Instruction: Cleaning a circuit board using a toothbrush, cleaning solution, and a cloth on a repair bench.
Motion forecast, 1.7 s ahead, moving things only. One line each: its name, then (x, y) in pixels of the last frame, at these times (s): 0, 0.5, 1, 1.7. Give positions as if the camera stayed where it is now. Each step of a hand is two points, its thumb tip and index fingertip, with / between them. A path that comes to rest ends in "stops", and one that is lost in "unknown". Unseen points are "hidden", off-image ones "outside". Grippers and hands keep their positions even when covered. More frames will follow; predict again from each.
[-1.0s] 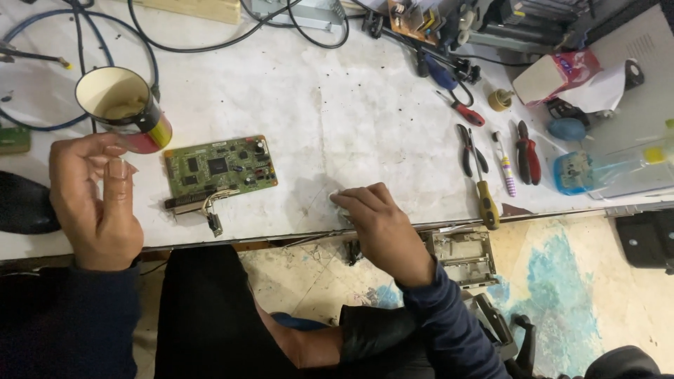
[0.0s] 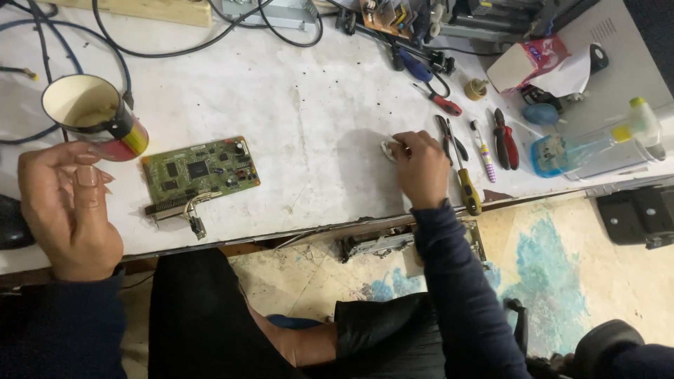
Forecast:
small white cloth wad: (390, 149) (334, 199) hidden hidden
right hand: (395, 143)/(397, 139) (318, 230)/(330, 196) (435, 193)/(430, 199) (330, 193)/(316, 177)

